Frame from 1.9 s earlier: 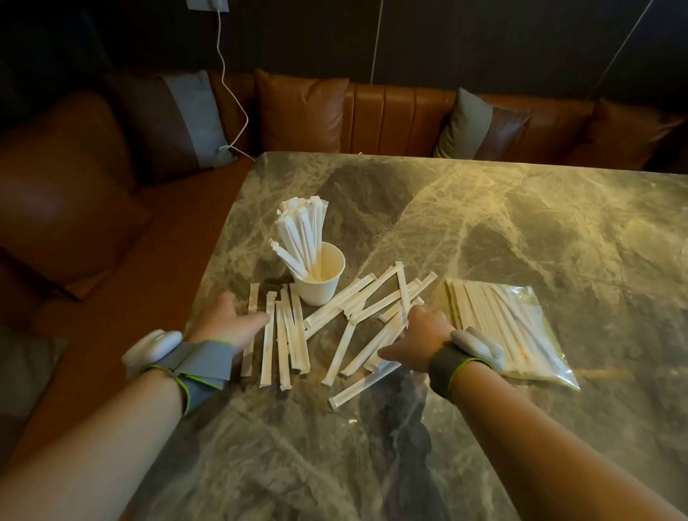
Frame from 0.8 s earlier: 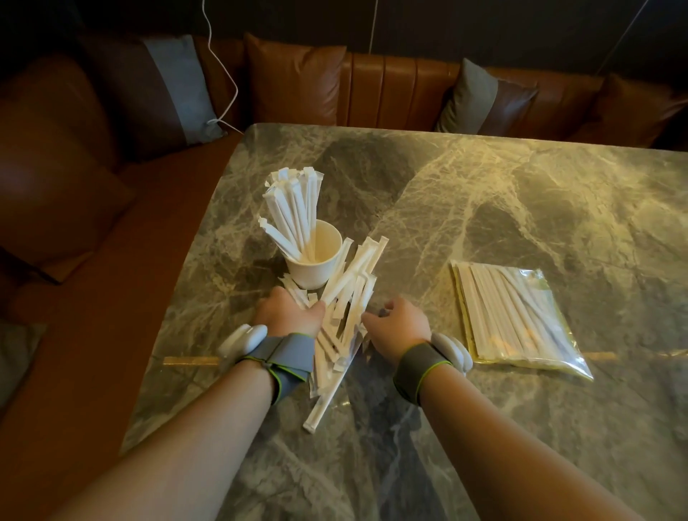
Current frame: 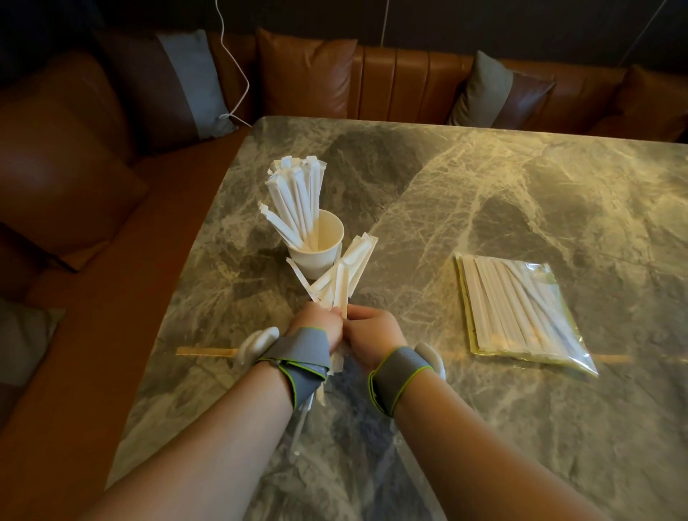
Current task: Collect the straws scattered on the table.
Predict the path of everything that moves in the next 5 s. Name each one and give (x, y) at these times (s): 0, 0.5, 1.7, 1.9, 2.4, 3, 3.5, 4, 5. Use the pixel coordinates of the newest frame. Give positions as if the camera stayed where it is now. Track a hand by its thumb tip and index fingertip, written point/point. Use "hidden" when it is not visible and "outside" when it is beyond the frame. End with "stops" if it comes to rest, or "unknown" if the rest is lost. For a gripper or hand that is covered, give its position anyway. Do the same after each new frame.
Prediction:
bunch of paper-wrapped straws: (339, 301) (361, 309) (385, 295) (395, 286) (376, 287) (397, 289) (373, 189) (401, 192) (402, 221)
left hand: (333, 305)/(321, 308) (370, 314)/(355, 313) (379, 325)/(375, 322) (382, 315)/(381, 318) (389, 274)/(392, 290) (401, 239)/(412, 252) (394, 188)/(386, 187) (437, 213)/(429, 189) (399, 261)/(405, 248)
right hand: (333, 325)/(318, 315) (374, 310)/(370, 324) (413, 241)/(409, 252) (449, 221)/(445, 231) (460, 215)/(455, 226) (391, 238)/(384, 247) (452, 243)/(405, 248) (425, 233)/(391, 213) (373, 227)/(377, 216)

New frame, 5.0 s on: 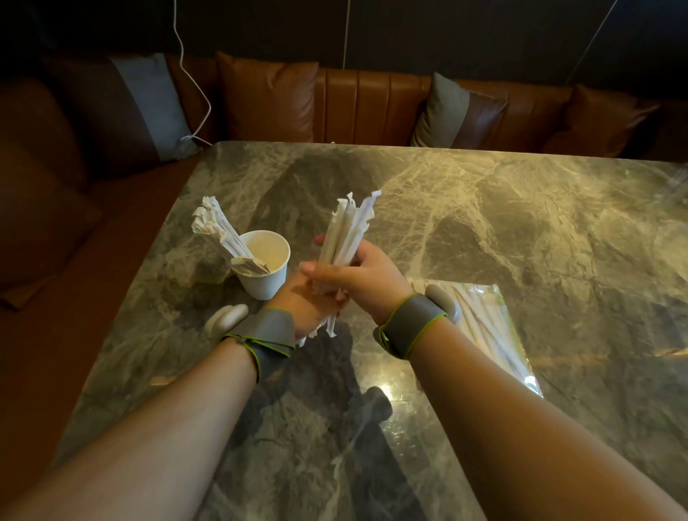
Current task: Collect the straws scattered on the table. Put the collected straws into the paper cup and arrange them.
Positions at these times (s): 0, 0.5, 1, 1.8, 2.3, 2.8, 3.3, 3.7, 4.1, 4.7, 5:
bunch of paper-wrapped straws: (338, 258) (341, 263) (338, 266) (314, 205) (289, 211) (279, 232) (282, 233) (275, 237) (261, 260) (279, 254) (279, 268)
white paper cup: (261, 266) (261, 266) (262, 260) (272, 277) (275, 279) (276, 283) (270, 284) (270, 285) (271, 291) (271, 300) (270, 319)
left hand: (342, 295)/(346, 283) (289, 291)/(276, 297) (290, 271)/(226, 248) (284, 278)/(268, 244) (278, 281)/(273, 247) (279, 284)/(275, 255) (286, 283)/(274, 245) (286, 278)/(274, 245) (281, 293)/(271, 246) (284, 295)/(268, 255) (284, 324)/(268, 286)
right hand: (307, 266)/(312, 254) (324, 260)/(325, 265) (320, 265)/(321, 267) (291, 200)/(291, 211) (267, 205)/(271, 210) (264, 237)/(267, 232) (265, 227)/(275, 229) (239, 229)/(278, 204) (229, 210)/(227, 191) (332, 231)/(314, 230) (299, 286)/(282, 281)

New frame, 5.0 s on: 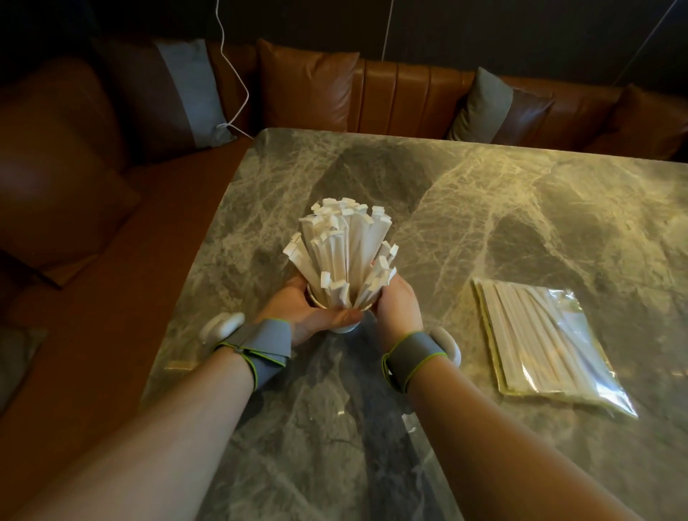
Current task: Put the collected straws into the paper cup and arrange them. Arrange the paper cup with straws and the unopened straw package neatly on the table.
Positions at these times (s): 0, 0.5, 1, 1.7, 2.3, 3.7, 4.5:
bunch of paper-wrapped straws: (353, 258) (356, 303) (358, 316) (370, 321) (370, 321) (370, 321) hidden
white paper cup: (341, 312) (342, 360) (345, 366) (353, 359) (353, 359) (353, 359) hidden
clear plastic package of straws: (546, 342) (546, 342) (546, 342) (546, 342) (525, 337) (527, 302) (633, 294)
left hand: (363, 317)/(335, 276) (354, 366)/(343, 311) (364, 397)/(352, 328) (457, 407)/(462, 434) (477, 321)/(489, 325) (523, 273)/(526, 283) (650, 269)/(633, 272)
right hand: (373, 278)/(354, 272) (379, 310)/(373, 317) (387, 321)/(381, 310) (462, 309)/(443, 322) (571, 331)/(580, 314) (593, 286)/(587, 290) outside

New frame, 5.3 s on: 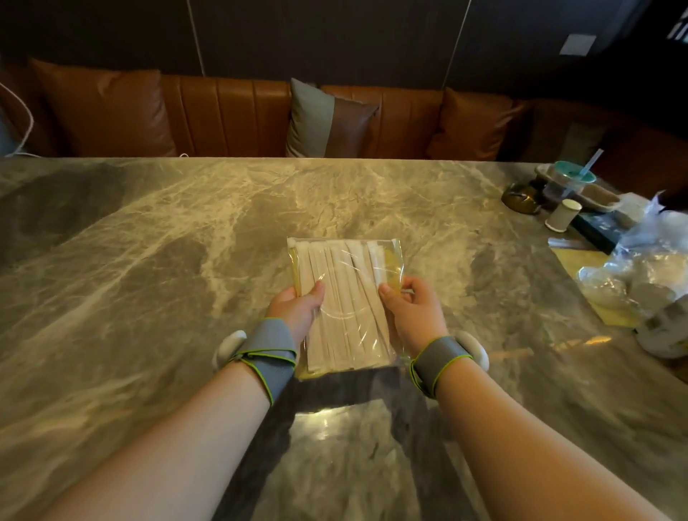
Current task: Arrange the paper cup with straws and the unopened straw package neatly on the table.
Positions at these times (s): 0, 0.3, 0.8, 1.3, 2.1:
clear plastic package of straws: (346, 305) (378, 309) (419, 303) (477, 305) (472, 310)
left hand: (325, 282)/(327, 286) (352, 287)/(353, 292) (392, 285)/(385, 291) (445, 293)/(418, 292) (437, 301)/(418, 289)
right hand: (381, 283)/(387, 289) (404, 290)/(409, 295) (441, 285)/(446, 290) (489, 287)/(491, 281) (482, 297)/(486, 288)

